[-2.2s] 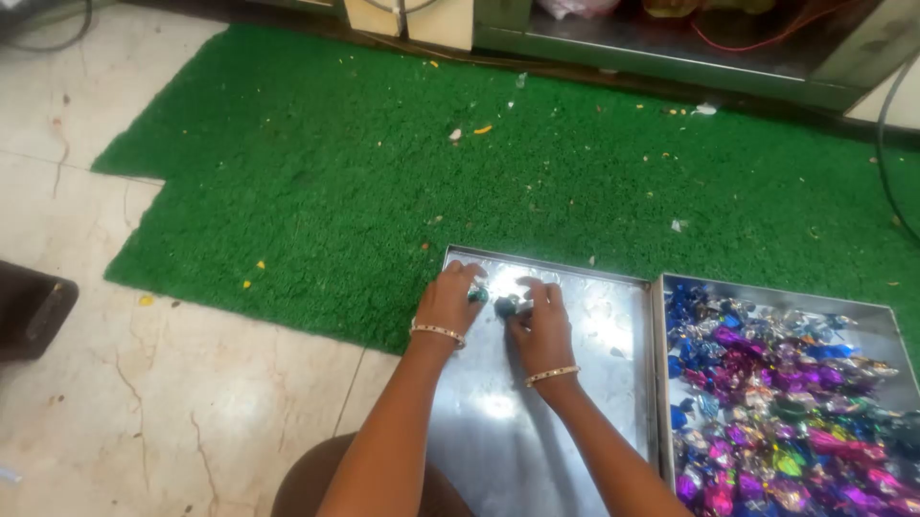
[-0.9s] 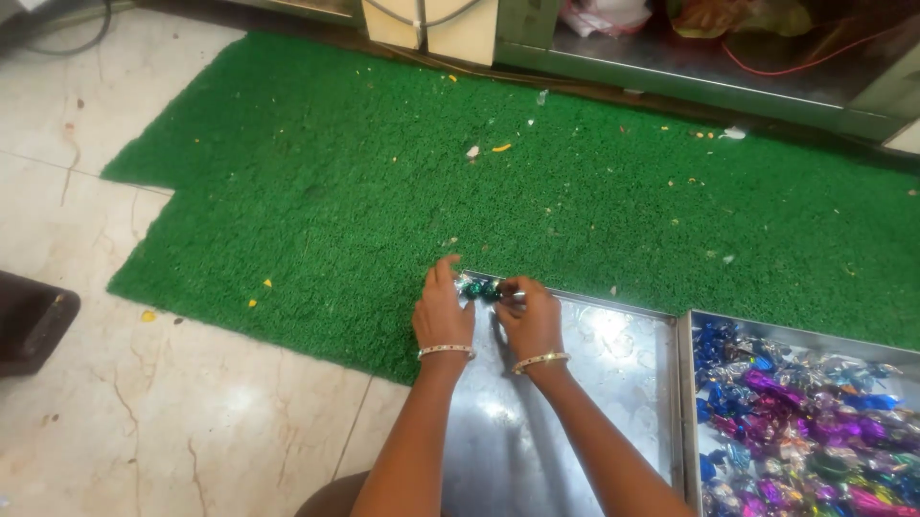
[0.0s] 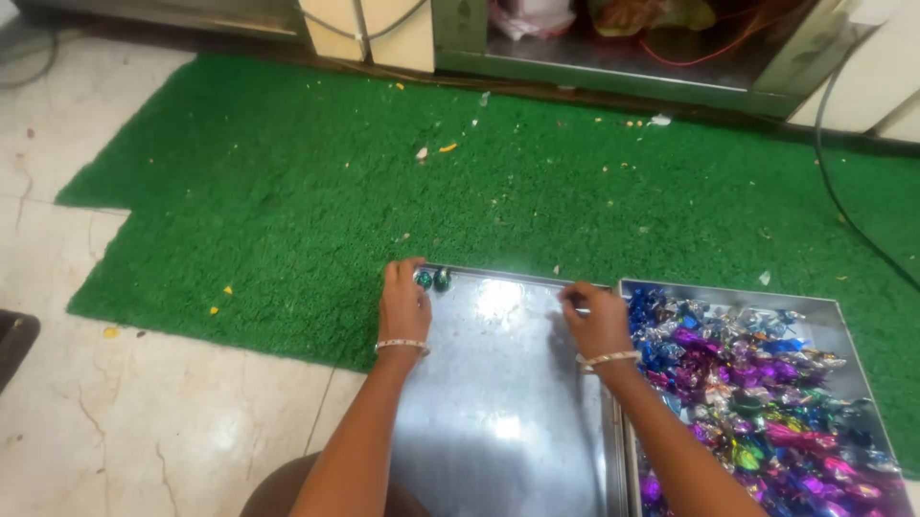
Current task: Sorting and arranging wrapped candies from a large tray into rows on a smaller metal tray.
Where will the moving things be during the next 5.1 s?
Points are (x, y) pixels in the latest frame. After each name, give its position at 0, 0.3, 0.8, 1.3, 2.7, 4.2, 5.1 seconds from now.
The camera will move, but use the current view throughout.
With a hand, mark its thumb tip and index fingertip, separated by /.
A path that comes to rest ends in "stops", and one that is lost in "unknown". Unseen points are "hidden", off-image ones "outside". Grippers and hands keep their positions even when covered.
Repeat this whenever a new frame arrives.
blue foil candy: hidden hidden hidden hidden (661, 300) (464, 289) (452, 281)
blue foil candy: hidden hidden hidden (654, 334) (685, 325) (495, 298) (474, 286)
left hand: (423, 294)/(421, 261) (443, 299)/(416, 267) (451, 307)/(450, 286) (529, 337)/(539, 333) (661, 322)/(668, 310) (485, 326)/(478, 295) (464, 311)/(460, 297)
right hand: (564, 301)/(562, 295) (618, 296)/(615, 288) (634, 315)/(652, 297) (635, 353)/(648, 320) (672, 336)/(679, 322) (498, 309)/(502, 284) (477, 301)/(485, 281)

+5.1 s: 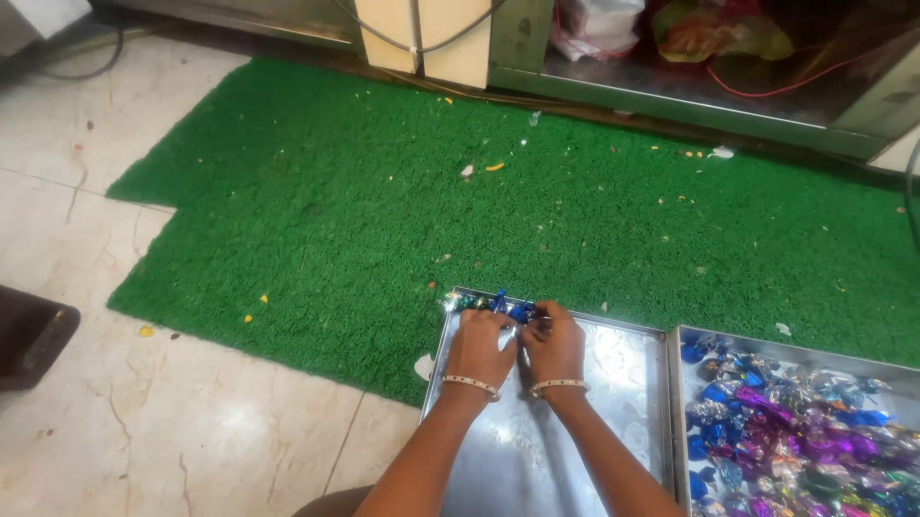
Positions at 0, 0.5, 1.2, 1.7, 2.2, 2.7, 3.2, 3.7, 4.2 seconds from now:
blue foil candy: hidden hidden hidden hidden hidden hidden (710, 387) (730, 377) (576, 345)
purple foil candy: hidden hidden hidden hidden hidden hidden (743, 400) (787, 380) (680, 388)
left hand: (512, 340)/(509, 323) (492, 328)/(499, 319) (491, 324)/(501, 324) (496, 340)/(503, 328) (678, 405)/(689, 385) (706, 412)/(706, 399) (718, 419)/(719, 418) (758, 394)/(745, 385) (594, 359)/(593, 348)
right hand: (525, 328)/(535, 307) (523, 330)/(532, 312) (522, 328)/(527, 316) (540, 348)/(542, 336) (710, 378)/(726, 336) (755, 435)/(738, 384) (749, 420)/(748, 394) (786, 407)/(802, 370) (678, 404)/(691, 377)

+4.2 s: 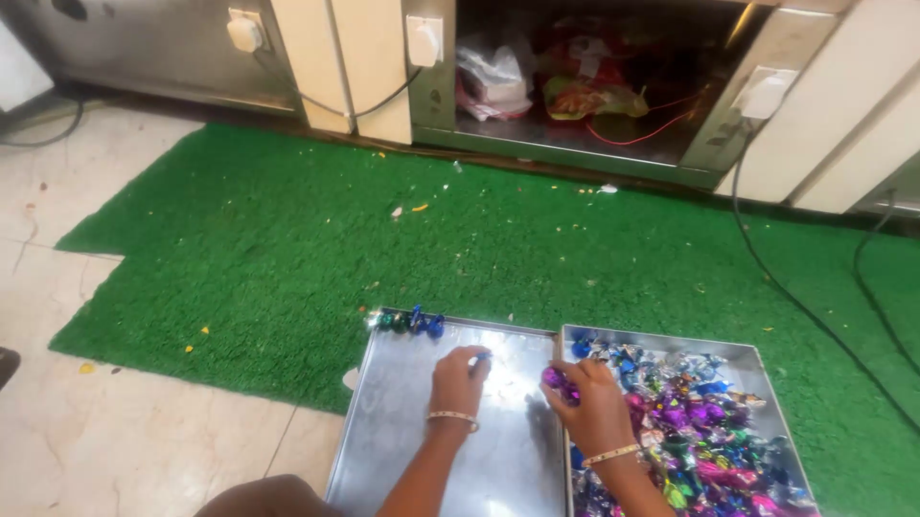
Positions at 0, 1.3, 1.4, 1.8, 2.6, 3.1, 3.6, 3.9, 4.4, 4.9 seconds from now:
blue foil candy: (482, 358) (450, 336) stops
purple foil candy: (555, 379) (466, 340) stops
left hand: (486, 362)/(486, 353) (452, 359)/(452, 348) (451, 361)/(451, 348) (449, 361)/(448, 347) (458, 368)/(459, 352) (524, 396)/(519, 398) (597, 412)/(601, 407) (605, 390)/(605, 362) (585, 398)/(592, 390) (586, 398)/(604, 379)
right hand: (546, 387)/(557, 365) (462, 350)/(474, 339) (460, 348)/(473, 338) (459, 345)/(475, 336) (485, 384)/(483, 373) (562, 382)/(557, 374) (643, 422)/(650, 391) (621, 402)/(629, 372) (610, 395)/(624, 377) (604, 401)/(614, 366)

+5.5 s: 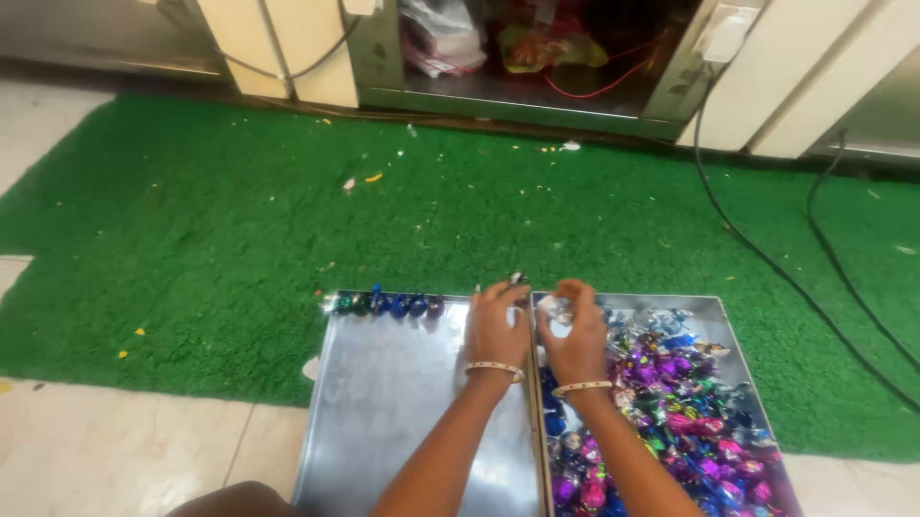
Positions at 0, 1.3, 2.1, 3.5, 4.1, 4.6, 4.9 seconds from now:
brown foil candy: (516, 284) (449, 305) stops
silver foil candy: (556, 309) (467, 308) stops
blue and silver foil candy: hidden hidden hidden hidden hidden (550, 324) (505, 310)
bright blue foil candy: hidden hidden hidden (544, 309) (554, 317) (571, 313) (534, 297)
left hand: (521, 310)/(523, 288) (452, 351)/(450, 319) (458, 349)/(454, 321) (557, 339)/(548, 330) (546, 341)/(545, 327) (552, 340)/(567, 325) (516, 309)/(517, 304)
right hand: (541, 310)/(562, 285) (466, 322)/(480, 302) (460, 327)/(480, 301) (573, 339)/(575, 326) (563, 324)/(541, 306) (577, 308)/(575, 304) (532, 305)/(539, 285)

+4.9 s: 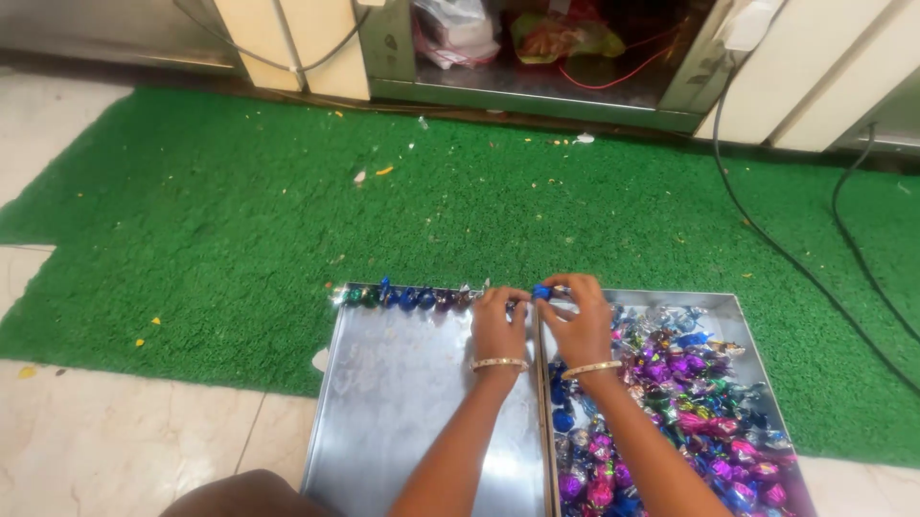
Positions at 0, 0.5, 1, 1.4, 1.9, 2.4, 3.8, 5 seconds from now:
blue and silver foil candy: (512, 306) (505, 306) (499, 306) (493, 302) (498, 300) hidden (489, 304) (489, 304)
bright blue foil candy: (542, 293) (515, 315) (515, 304) (506, 300) (508, 301) hidden (507, 301) (507, 301)
pink foil candy: hidden (589, 341) (589, 341) (589, 341) (589, 341) hidden (599, 339) (520, 297)
dark silver foil candy: hidden hidden hidden hidden hidden hidden (578, 338) (476, 348)
left hand: (523, 305)/(524, 300) (493, 308)/(502, 296) (485, 296)/(490, 285) (481, 302)/(484, 277) (483, 308)/(486, 280) (532, 347)/(546, 294) (567, 342)/(579, 336) (474, 354)/(481, 344)
right hand: (539, 301)/(546, 280) (518, 318)/(514, 302) (509, 308)/(515, 290) (505, 298)/(513, 292) (502, 307)/(511, 287) (577, 326)/(594, 282) (584, 339)/(595, 321) (521, 306)/(524, 299)

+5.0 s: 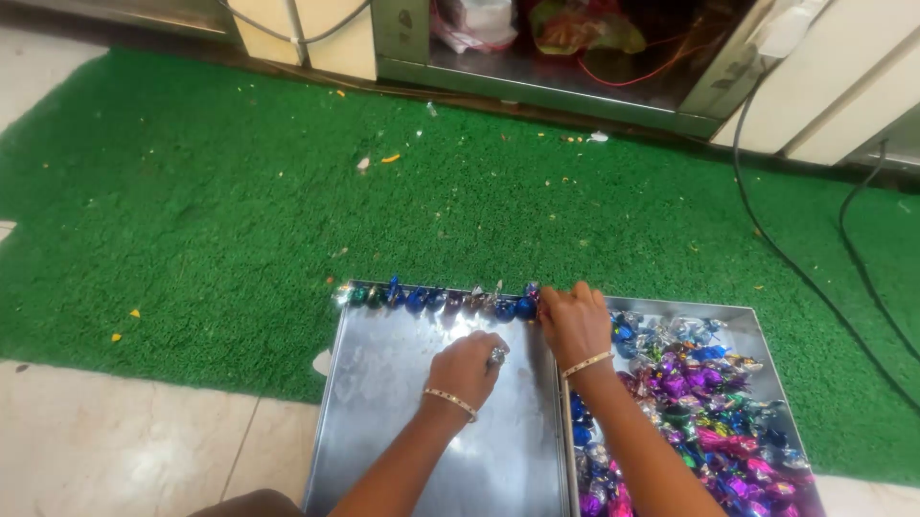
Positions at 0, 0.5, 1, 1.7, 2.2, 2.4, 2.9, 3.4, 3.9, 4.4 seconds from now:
dark silver foil candy: (496, 356) (519, 353) (518, 351) (516, 347) (525, 341) (548, 340) (681, 368) (664, 367) stops
left hand: (494, 362)/(502, 352) (516, 365)/(521, 352) (528, 376)/(519, 342) (498, 358)/(516, 318) (510, 353)/(516, 335) (551, 352)/(541, 323) (611, 374)/(621, 330) (620, 366)/(618, 334) (607, 350)/(614, 316) (623, 351)/(610, 348)
right hand: (543, 312)/(546, 305) (547, 312)/(546, 288) (547, 309)/(544, 295) (541, 317)/(538, 296) (548, 335)/(539, 285) (550, 362)/(550, 308) (676, 381)/(674, 358) (654, 374)/(664, 357) (645, 378)/(656, 357) (645, 375)/(652, 362)

